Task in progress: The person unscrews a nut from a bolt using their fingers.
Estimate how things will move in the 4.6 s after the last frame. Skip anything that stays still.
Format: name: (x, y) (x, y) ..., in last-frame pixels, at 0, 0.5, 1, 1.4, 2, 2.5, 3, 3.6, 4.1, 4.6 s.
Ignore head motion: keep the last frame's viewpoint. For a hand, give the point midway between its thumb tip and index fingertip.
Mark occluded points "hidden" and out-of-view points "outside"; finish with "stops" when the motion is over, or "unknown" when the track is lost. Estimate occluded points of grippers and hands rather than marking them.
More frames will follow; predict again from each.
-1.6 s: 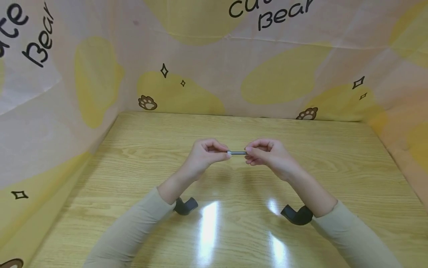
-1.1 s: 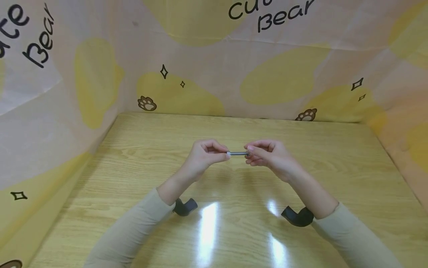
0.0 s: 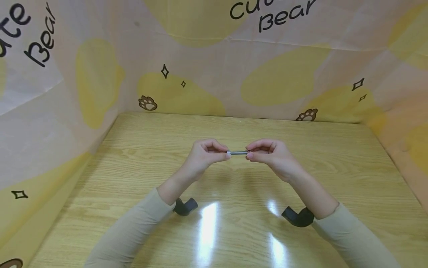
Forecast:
silver metal bolt: (236, 153) (235, 152) (235, 152) (236, 152) (235, 153) (234, 153) (234, 157) (231, 161) (230, 165) (229, 169)
small metal nut: (249, 153) (248, 153) (250, 153) (252, 153) (256, 154) (259, 154) (261, 156) (262, 160) (258, 164) (255, 168)
left hand: (226, 155) (224, 154) (224, 154) (225, 154) (224, 155) (224, 155) (224, 159) (221, 163) (221, 166) (221, 170)
right hand: (245, 153) (246, 153) (247, 154) (250, 154) (253, 155) (256, 156) (259, 157) (259, 162) (254, 167) (252, 169)

